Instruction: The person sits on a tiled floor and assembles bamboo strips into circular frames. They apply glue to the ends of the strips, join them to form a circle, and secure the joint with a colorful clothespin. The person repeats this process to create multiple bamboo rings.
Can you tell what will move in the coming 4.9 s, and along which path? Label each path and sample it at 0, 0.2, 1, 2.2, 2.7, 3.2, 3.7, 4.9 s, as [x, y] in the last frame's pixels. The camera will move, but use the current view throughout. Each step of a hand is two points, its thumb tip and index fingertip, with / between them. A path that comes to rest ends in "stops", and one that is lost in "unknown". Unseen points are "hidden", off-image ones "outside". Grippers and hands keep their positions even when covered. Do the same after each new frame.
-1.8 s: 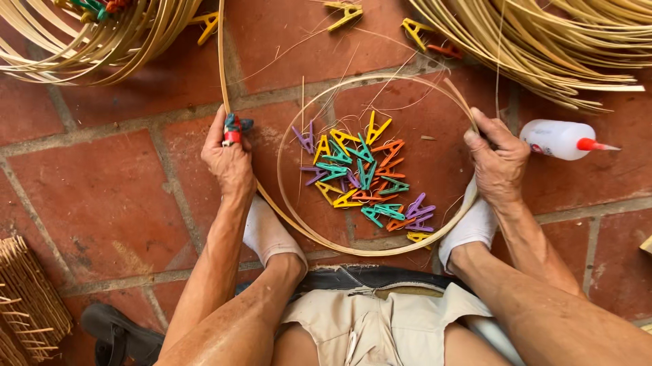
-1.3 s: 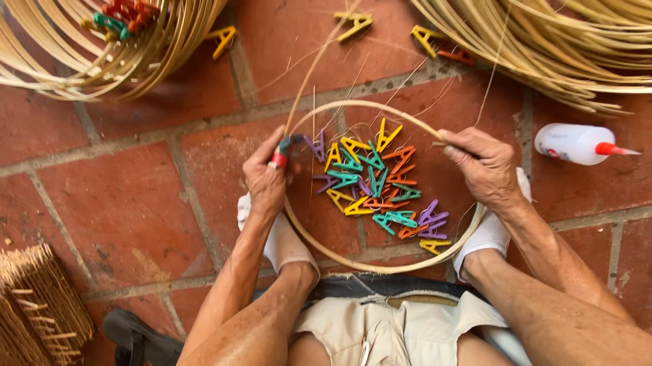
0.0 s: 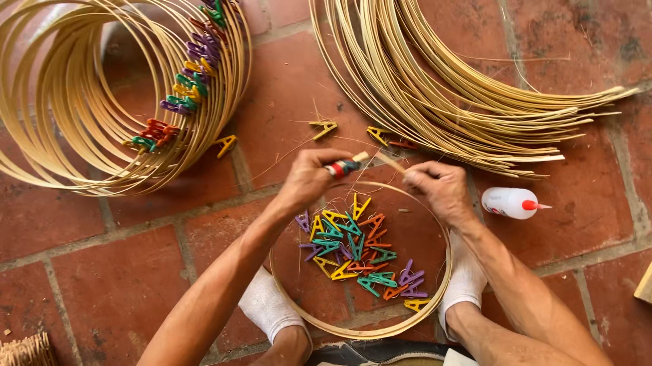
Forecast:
white glue bottle with red nozzle: [511, 203] [511, 203] [511, 203] [511, 203] [493, 208] [453, 241] [469, 247] [498, 204]
flat bamboo strip: [359, 249] [360, 243] [317, 284] [277, 169] [301, 178] [309, 168] [314, 168] [284, 173]
left hand: [349, 166]/[359, 158] [307, 165]/[320, 152] [364, 339]/[388, 299] [306, 241]/[300, 212] [332, 274]/[327, 241] [349, 283]/[344, 235] [346, 285]/[347, 234] [309, 282]/[307, 242]
right hand: [409, 176]/[405, 174] [428, 177]/[424, 175] [424, 315]/[426, 316] [498, 217]/[542, 203] [468, 235]/[508, 188] [449, 276]/[439, 210] [468, 278]/[448, 222] [483, 226]/[496, 223]

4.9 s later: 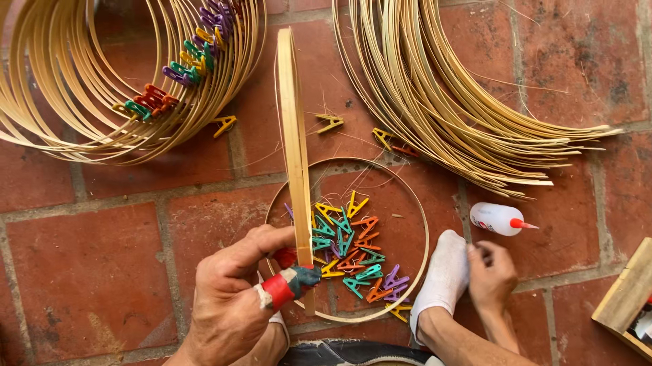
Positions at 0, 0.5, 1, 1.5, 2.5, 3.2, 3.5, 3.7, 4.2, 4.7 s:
flat bamboo strip: [295, 163] [301, 165] [320, 172] [327, 174] [346, 199] [336, 170] [241, 147] outside [5, 41] hidden
orange clothespin: [365, 225] [364, 246] [364, 277] [355, 286] [365, 318] [357, 281] [261, 214] [40, 183] [161, 102] [146, 100]
yellow clothespin: [356, 204] [356, 204] [356, 204] [356, 204] [329, 283] [300, 254] [172, 213] outside [117, 115] [111, 116]
left hand: [309, 279]/[311, 237] [314, 283]/[315, 241] [333, 295]/[336, 256] [327, 299]/[334, 264] [340, 316]/[345, 245] [313, 287]/[319, 242] [210, 234]/[216, 216] outside [119, 125]/[120, 116] [122, 170]/[127, 160]
right hand: [466, 240]/[478, 238] [375, 218]/[375, 213] [397, 284]/[377, 262] [391, 287]/[370, 259] [355, 293]/[313, 229] [388, 241]/[375, 176] [445, 199]/[451, 167] [434, 216]/[428, 197] [427, 204]/[420, 198] [449, 158]/[441, 162]

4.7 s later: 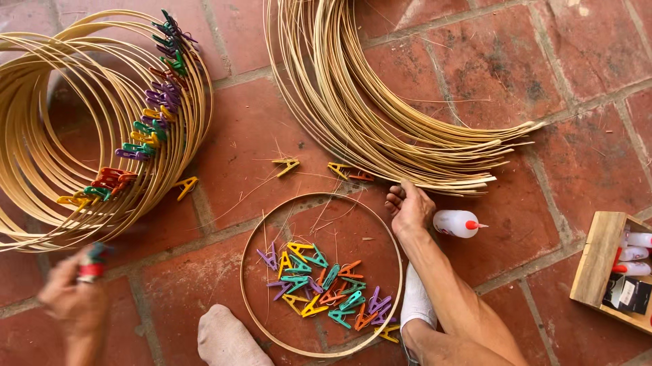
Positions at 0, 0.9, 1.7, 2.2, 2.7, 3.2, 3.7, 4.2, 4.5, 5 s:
thin bamboo template ring: [322, 274] [322, 274] [325, 264] [316, 277] [323, 259] [326, 281] [328, 290] [331, 300] [333, 301] [322, 280]
flat bamboo strip: hidden [328, 292] [305, 293] [317, 305] [315, 301] [329, 285] [330, 287] [331, 302] [332, 302] [325, 275]
left hand: [90, 251]/[94, 239] [202, 235]/[179, 217] [199, 241]/[193, 225] [209, 250]/[206, 230] [201, 244]/[198, 226] [223, 223]/[219, 208] [278, 236]/[286, 227] [325, 253]/[336, 242] [322, 255]/[335, 244] [273, 193]/[282, 180]
right hand: [405, 175]/[400, 180] [447, 227]/[447, 210] [385, 211]/[387, 198] [376, 216]/[372, 201] [385, 216]/[379, 200] [367, 228]/[361, 217] [355, 233]/[348, 223] [362, 259]/[358, 248] [364, 259]/[358, 250] [372, 207]/[368, 204]

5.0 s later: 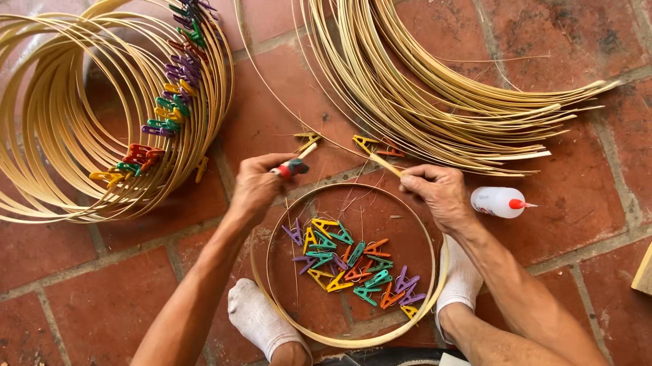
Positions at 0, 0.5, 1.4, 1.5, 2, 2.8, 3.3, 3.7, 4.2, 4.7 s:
white glue bottle with red nozzle: [499, 202] [499, 202] [499, 202] [499, 202] [499, 202] [462, 251] [473, 257] [456, 259] [484, 193] [485, 206]
flat bamboo strip: [349, 252] [330, 308] [401, 175] [391, 174] [315, 165] [318, 176] [323, 173] [327, 171] [309, 180] [326, 178]
left hand: [296, 168]/[306, 154] [341, 313]/[369, 286] [357, 292]/[367, 284] [357, 289]/[362, 279] [299, 266]/[302, 239] [349, 281]/[350, 232] [359, 283]/[367, 229] [362, 283]/[366, 231] [330, 274]/[329, 227] [333, 284]/[333, 243]
right hand: [401, 182]/[397, 179] [410, 295]/[400, 295] [397, 278]/[407, 275] [392, 273]/[393, 272] [540, 221]/[570, 206] [450, 280]/[457, 210] [479, 286]/[459, 225] [469, 280]/[456, 222] [482, 198]/[513, 169] [404, 258]/[402, 249]

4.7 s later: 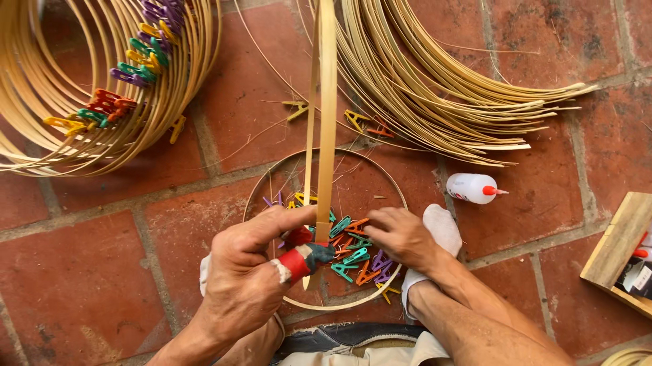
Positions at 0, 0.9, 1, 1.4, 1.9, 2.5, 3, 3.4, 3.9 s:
flat bamboo strip: [322, 142] [326, 148] [326, 146] [305, 138] [347, 177] [351, 193] outside outside outside
orange clothespin: [358, 227] [360, 252] [365, 257] [343, 241] [387, 276] [397, 282] [65, 141] [66, 125] [66, 124]
teal clothespin: [339, 227] hidden hidden hidden [472, 194] [345, 247] outside [28, 132] [50, 122]
left hand: [317, 255]/[320, 213] [330, 265]/[340, 234] [327, 264]/[336, 232] [304, 259]/[309, 228] [351, 279]/[357, 263] [350, 284]/[353, 273] [19, 196]/[10, 185] [42, 131]/[44, 142] [36, 134]/[35, 125]
right hand: [381, 238]/[380, 229] [393, 264]/[376, 234] [391, 244]/[375, 211] [349, 220]/[354, 216] [478, 205]/[495, 147] [354, 270]/[333, 236] [435, 155]/[426, 155] [423, 148]/[414, 152] [423, 140]/[426, 144]

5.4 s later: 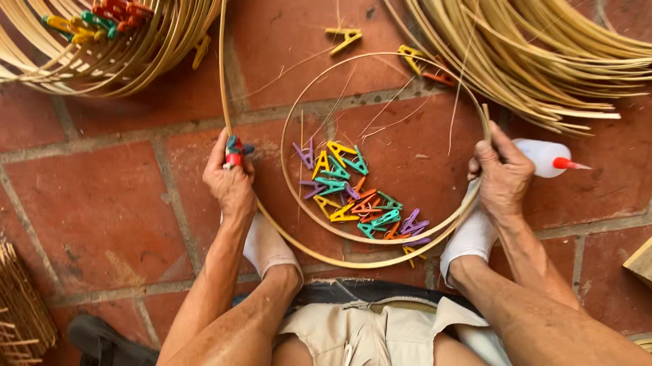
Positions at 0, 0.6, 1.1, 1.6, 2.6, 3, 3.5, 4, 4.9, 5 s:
thin bamboo template ring: [383, 147] [374, 187] [375, 210] [380, 217] [368, 201] stops
flat bamboo strip: [354, 198] [375, 189] [375, 206] [376, 219] [408, 251] [357, 240] [550, 71] [428, 32] [386, 31] [392, 37]
left hand: [236, 146]/[227, 127] [272, 159]/[269, 140] [333, 155]/[344, 139] [362, 174]/[397, 155] [360, 249]/[401, 225] [360, 294]/[413, 255] [375, 254]/[395, 241] [369, 197]/[377, 187] [399, 185]/[402, 126] [406, 189]/[410, 128]
right hand: [477, 147]/[486, 126] [446, 146]/[442, 135] [409, 158]/[407, 149] [417, 175]/[410, 163] [458, 255]/[446, 243] [463, 301]/[454, 280] [459, 262]/[462, 238] [419, 185]/[429, 169] [517, 171]/[581, 127] [512, 192]/[587, 135]

